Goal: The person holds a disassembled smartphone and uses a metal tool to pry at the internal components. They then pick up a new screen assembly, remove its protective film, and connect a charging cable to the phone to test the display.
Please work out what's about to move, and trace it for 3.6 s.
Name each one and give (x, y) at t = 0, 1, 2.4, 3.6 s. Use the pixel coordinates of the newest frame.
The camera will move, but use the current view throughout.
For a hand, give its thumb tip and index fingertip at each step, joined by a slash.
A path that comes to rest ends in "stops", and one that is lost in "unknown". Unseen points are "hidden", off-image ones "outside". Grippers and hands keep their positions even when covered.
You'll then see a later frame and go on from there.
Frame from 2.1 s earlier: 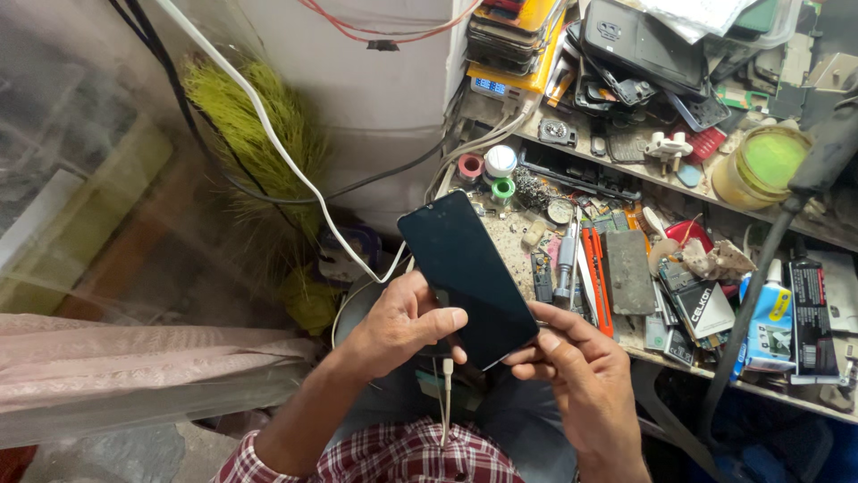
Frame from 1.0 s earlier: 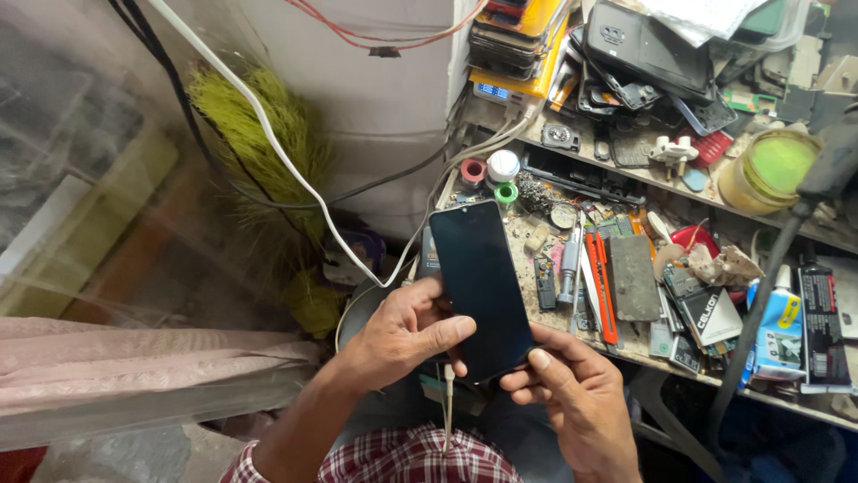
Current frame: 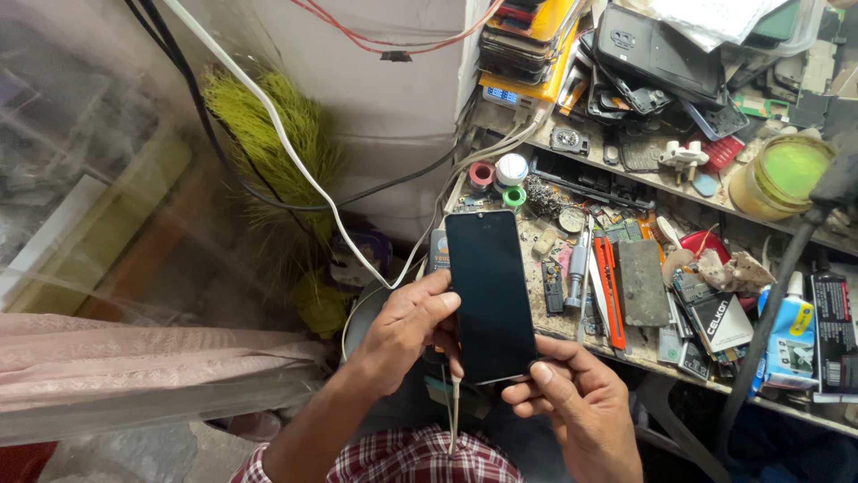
black smartphone: (491, 297) (397, 426) (417, 433) (405, 436)
left hand: (452, 297)/(473, 303) (433, 430)/(451, 366) (437, 405)/(472, 362) (448, 434)/(462, 371)
right hand: (543, 369)/(533, 344) (474, 395)/(472, 376) (494, 374)/(488, 363) (490, 386)/(492, 372)

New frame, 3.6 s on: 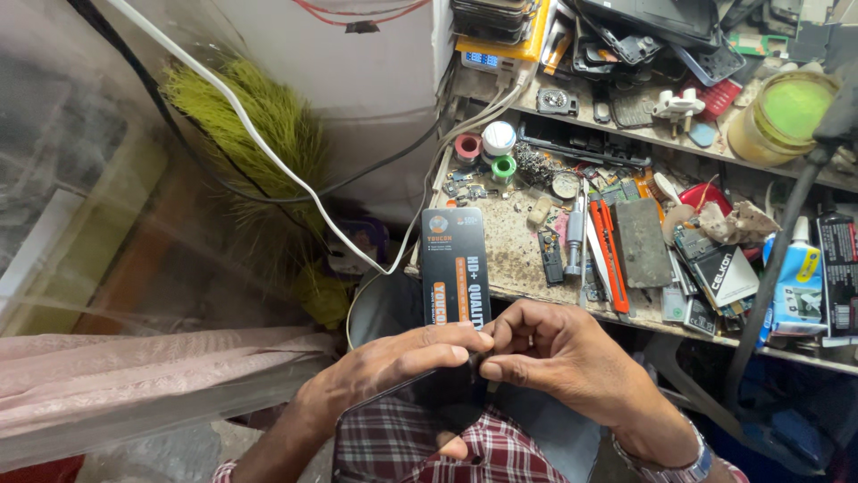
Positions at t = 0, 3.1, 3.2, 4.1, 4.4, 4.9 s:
black smartphone: (406, 423) (292, 395) (296, 390) (375, 348) (388, 330) (373, 344)
left hand: (451, 417)/(458, 353) (381, 428)/(395, 320) (381, 421)/(403, 320) (337, 302)/(390, 321) (352, 288)/(404, 304) (354, 297)/(410, 300)

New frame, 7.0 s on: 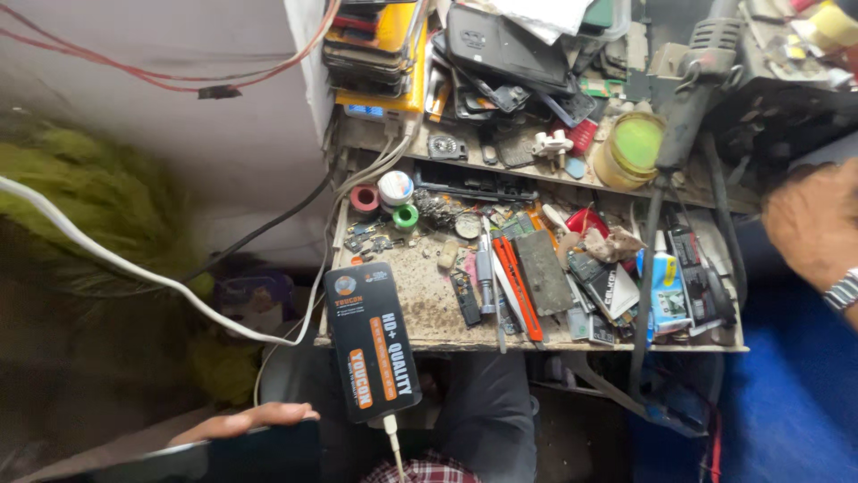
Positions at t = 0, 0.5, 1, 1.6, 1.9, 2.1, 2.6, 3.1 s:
black smartphone: (214, 459) (233, 445) (195, 462) (246, 411) (260, 403) stops
glass screen protector with black printed film: hidden hidden hidden (425, 307) (439, 323) (424, 330) (416, 330) (409, 341)
left hand: (184, 456)/(235, 424) (179, 451)/(240, 413) outside/(256, 374) (284, 415)/(303, 349) (304, 404)/(312, 341) (306, 404)/(314, 342) (307, 407)/(315, 346) (307, 404)/(323, 356)
right hand: (753, 200)/(763, 202) (801, 224)/(806, 205) (622, 305)/(611, 291) (467, 359)/(451, 350) (424, 383)/(419, 366) (414, 378)/(406, 373) (409, 381)/(402, 371) (398, 387)/(395, 373)

